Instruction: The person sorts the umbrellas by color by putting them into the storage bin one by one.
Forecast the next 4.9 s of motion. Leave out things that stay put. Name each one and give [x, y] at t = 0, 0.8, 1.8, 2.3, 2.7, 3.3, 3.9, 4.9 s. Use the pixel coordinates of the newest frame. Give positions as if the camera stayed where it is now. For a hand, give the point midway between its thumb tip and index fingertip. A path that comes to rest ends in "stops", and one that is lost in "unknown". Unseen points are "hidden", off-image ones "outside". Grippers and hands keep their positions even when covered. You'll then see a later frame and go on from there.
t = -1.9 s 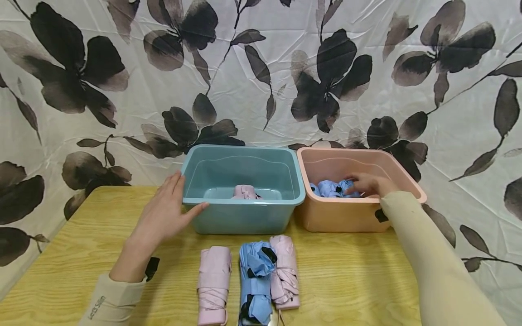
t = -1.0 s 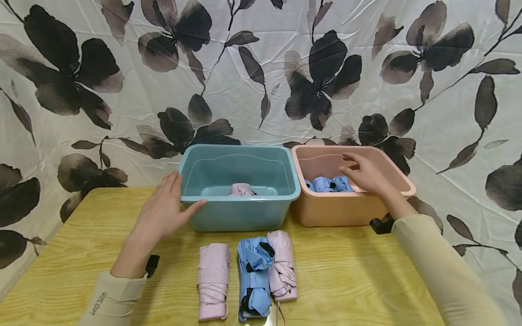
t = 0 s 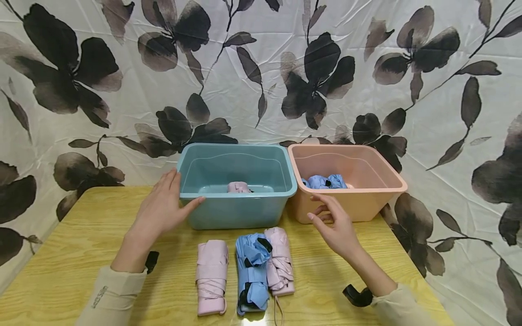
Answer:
pink folded umbrella: [279, 261] [279, 261] [281, 253] [281, 232] [281, 203] [273, 157] [260, 160] [254, 178]
right hand: [301, 204] [264, 239] [270, 235] [277, 218] [282, 194] [276, 147] [256, 146] [246, 173]

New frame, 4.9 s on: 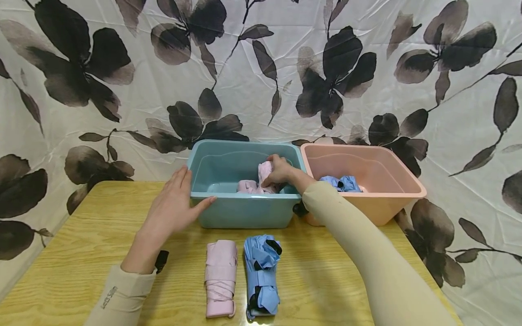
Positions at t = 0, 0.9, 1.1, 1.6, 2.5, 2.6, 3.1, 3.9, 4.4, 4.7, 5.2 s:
blue folded umbrella: [262, 275] [262, 275] [262, 275] [262, 275] [262, 275] [262, 275] [262, 275] [260, 275] [261, 276] [263, 277] [272, 268]
right hand: [257, 172] [255, 181] [254, 182] [252, 178] [258, 186] [260, 194] [259, 230] [247, 252] [248, 254] [251, 254] [262, 247]

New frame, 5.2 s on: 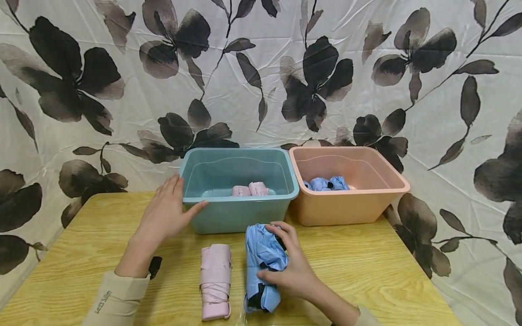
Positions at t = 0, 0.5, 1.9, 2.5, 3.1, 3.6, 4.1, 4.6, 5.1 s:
blue folded umbrella: [263, 267] [284, 238] [362, 145] [356, 171] [351, 178] stops
right hand: [253, 247] [279, 224] [356, 136] [347, 165] [343, 175] [340, 173] [342, 169] [339, 158] [331, 158]

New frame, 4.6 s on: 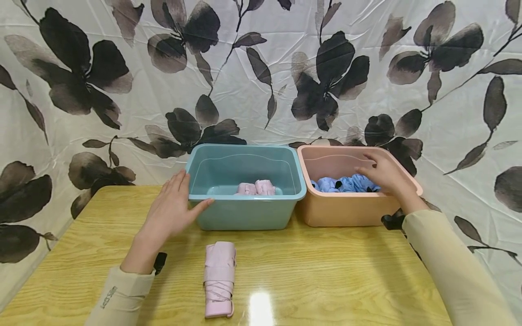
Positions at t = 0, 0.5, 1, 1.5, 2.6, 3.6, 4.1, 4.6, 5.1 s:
pink folded umbrella: [219, 279] [219, 279] [219, 279] [219, 279] [218, 279] [235, 280] [253, 252] [269, 194] [266, 154]
right hand: [349, 159] [342, 161] [300, 191] [243, 225] [207, 260] [221, 260] [242, 235] [264, 181] [260, 140]

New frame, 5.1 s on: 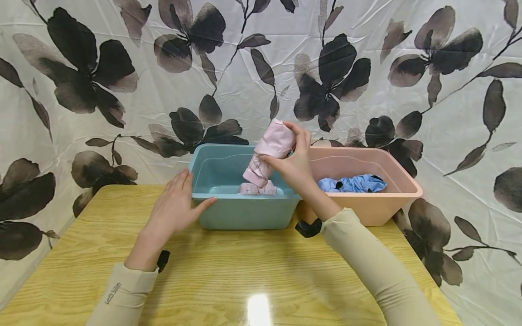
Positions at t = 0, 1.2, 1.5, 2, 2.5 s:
pink folded umbrella: [269, 153] [235, 176] [232, 181] [227, 184] [230, 187]
right hand: [264, 140] [228, 171] [225, 178] [224, 183] [222, 178]

